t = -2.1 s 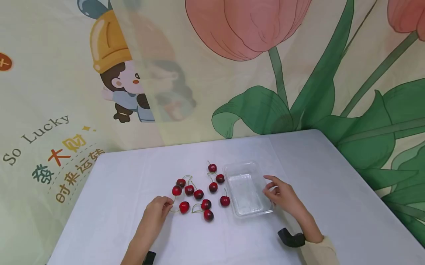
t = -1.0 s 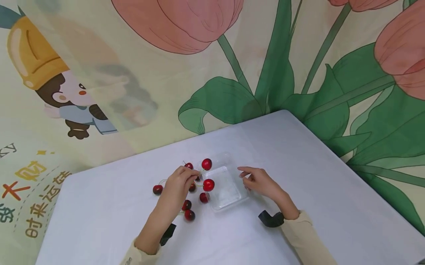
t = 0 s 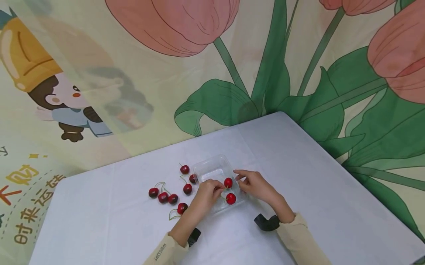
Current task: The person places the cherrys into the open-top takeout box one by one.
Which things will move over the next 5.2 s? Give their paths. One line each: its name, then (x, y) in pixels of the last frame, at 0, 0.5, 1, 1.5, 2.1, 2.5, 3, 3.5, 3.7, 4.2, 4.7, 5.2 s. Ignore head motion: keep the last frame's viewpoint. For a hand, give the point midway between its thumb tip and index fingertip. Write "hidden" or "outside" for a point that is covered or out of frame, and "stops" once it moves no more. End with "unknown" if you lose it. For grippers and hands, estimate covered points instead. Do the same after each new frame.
pair of red cherries: (183, 211) (183, 211) (183, 211) (183, 211) (183, 211) (183, 211) (183, 214) (180, 212) (178, 209) (184, 196) (204, 190) (218, 195)
left hand: (222, 191) (223, 194) (220, 195) (198, 192) (169, 208) (170, 215) (170, 214) (166, 213) (164, 213) (169, 199) (189, 193) (206, 196)

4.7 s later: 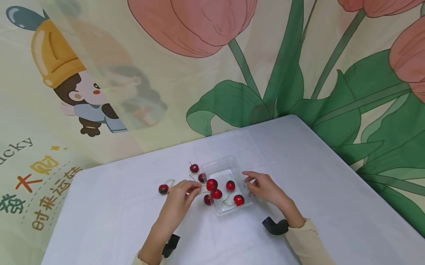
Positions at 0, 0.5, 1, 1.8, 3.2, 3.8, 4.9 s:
pair of red cherries: (214, 189) (228, 194) (227, 195) (230, 196) (223, 196) stops
left hand: (199, 191) (215, 195) (218, 195) (219, 188) (209, 186) (172, 187) (163, 191)

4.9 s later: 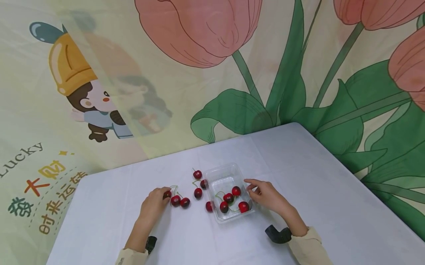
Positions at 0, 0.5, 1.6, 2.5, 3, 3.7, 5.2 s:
pair of red cherries: (171, 197) (170, 198) (172, 193) (191, 193) (211, 198) (230, 205) (231, 206)
left hand: (167, 196) (165, 195) (167, 193) (186, 195) (208, 198) (227, 205) (232, 201)

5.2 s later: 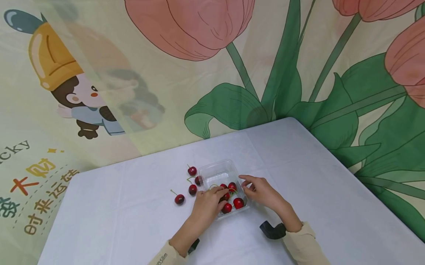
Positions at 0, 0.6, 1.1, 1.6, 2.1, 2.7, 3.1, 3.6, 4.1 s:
single red cherry: (179, 199) (179, 199) (179, 199) (179, 199) (179, 200) (180, 200) (181, 196) (190, 195) (203, 195)
left hand: (226, 198) (224, 198) (211, 198) (181, 198) (177, 201) (177, 202) (180, 199) (188, 197) (201, 197)

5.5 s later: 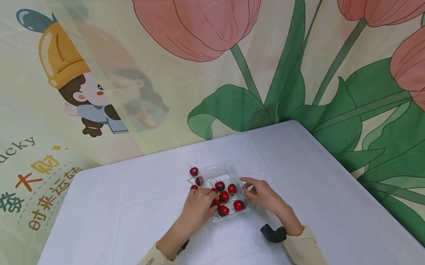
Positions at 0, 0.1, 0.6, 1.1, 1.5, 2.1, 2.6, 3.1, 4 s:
single red cherry: (206, 204) (206, 204) (206, 204) (206, 204) (204, 203) (199, 204) (191, 200) (210, 196) (231, 200)
left hand: (216, 206) (216, 206) (213, 202) (199, 203) (203, 205) (198, 207) (190, 203) (209, 199) (229, 203)

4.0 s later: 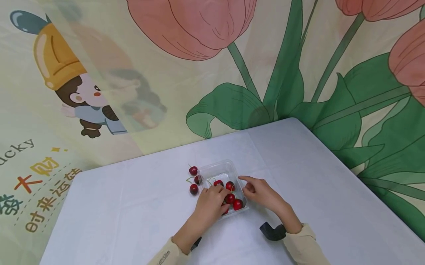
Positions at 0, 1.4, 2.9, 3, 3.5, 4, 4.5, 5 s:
pair of red cherries: (196, 184) hidden (192, 185) (192, 185) (189, 184) (191, 183) (206, 183) (221, 182)
left hand: (228, 202) (206, 185) (190, 190) (189, 190) (188, 190) (190, 189) (205, 189) (220, 188)

